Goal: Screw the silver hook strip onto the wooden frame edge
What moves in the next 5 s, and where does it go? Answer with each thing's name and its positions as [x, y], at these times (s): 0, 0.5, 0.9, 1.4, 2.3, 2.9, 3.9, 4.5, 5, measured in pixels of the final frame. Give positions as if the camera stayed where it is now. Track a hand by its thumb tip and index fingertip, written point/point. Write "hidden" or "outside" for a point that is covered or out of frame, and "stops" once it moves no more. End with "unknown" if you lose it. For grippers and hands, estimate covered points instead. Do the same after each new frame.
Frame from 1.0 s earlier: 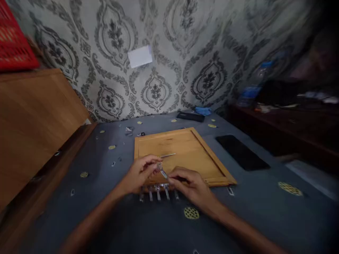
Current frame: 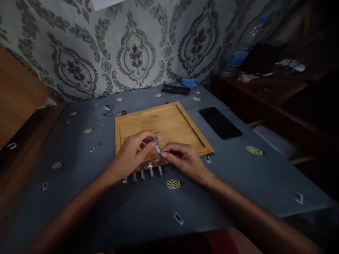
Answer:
silver metal hook: [158, 146] [168, 163] stops
left hand: [156, 142]/[158, 140] [170, 172]/[170, 159] [169, 170]/[167, 162] [169, 170]/[166, 163] [169, 170]/[166, 163] [170, 173]/[164, 163] [169, 172]/[165, 163] stops
right hand: [160, 153]/[161, 157] [169, 168]/[171, 176] [170, 168]/[173, 176] [171, 168]/[172, 176] [175, 169]/[164, 165] [174, 169]/[164, 165] [182, 164]/[171, 162] [184, 169]/[175, 166] [184, 169]/[172, 166]

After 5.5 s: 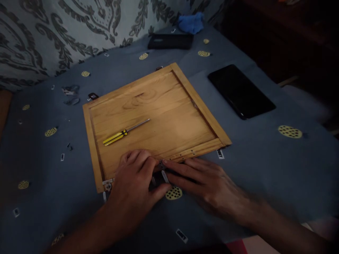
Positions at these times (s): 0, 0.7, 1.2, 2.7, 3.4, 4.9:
silver metal hook: [163, 171] [163, 172] [163, 172] [165, 164] [161, 170] [161, 170]
small metal screw: hidden hidden hidden [71, 145] [63, 146] [158, 161]
left hand: [164, 180]/[158, 171] [166, 181]/[160, 168] [110, 161]/[112, 154] [72, 145]/[66, 139] [60, 146]/[63, 146] [154, 159]/[152, 165]
right hand: [184, 175]/[164, 175] [182, 176]/[163, 175] [185, 178]/[164, 177] [183, 167]/[163, 171] [177, 175]/[161, 176] [180, 177]/[162, 177]

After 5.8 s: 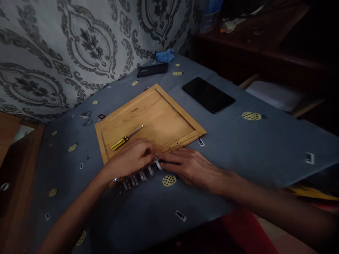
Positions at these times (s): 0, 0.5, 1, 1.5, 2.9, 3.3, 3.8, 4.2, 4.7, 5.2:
left hand: [152, 154]/[150, 159] [155, 154]/[151, 158] [155, 156]/[153, 157] [142, 153]/[145, 154] [153, 155]/[157, 158] [140, 153]/[145, 153] [146, 158]/[157, 159] [145, 159]/[156, 159] [141, 158]/[151, 157] [120, 147]/[121, 143]

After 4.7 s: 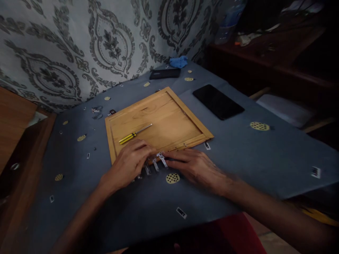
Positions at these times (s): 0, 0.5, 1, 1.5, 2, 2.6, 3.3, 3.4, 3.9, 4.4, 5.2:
yellow and black screwdriver: [135, 134] [134, 134] [130, 133] [145, 139] [149, 141] [152, 142] [151, 145] [152, 145] [153, 145] stops
left hand: [149, 152]/[158, 153] [128, 141]/[129, 138] [125, 135]/[125, 136] [138, 135]/[132, 126] [142, 138]/[142, 123] [147, 141]/[149, 124] [145, 142]/[152, 124] [145, 142]/[151, 125] [149, 144]/[156, 129] [149, 144]/[156, 130] [150, 146]/[158, 132]

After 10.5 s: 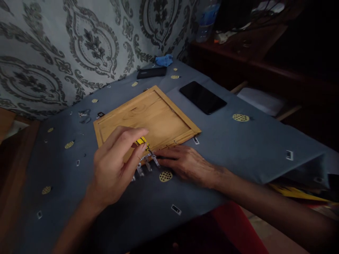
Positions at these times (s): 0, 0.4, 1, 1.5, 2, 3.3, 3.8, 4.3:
left hand: [141, 143]/[150, 132] [142, 141]/[146, 135] [133, 143]/[136, 126] [138, 143]/[139, 131] [139, 144]/[145, 130] [135, 142]/[142, 131] [140, 147]/[149, 135] [137, 144]/[148, 135]

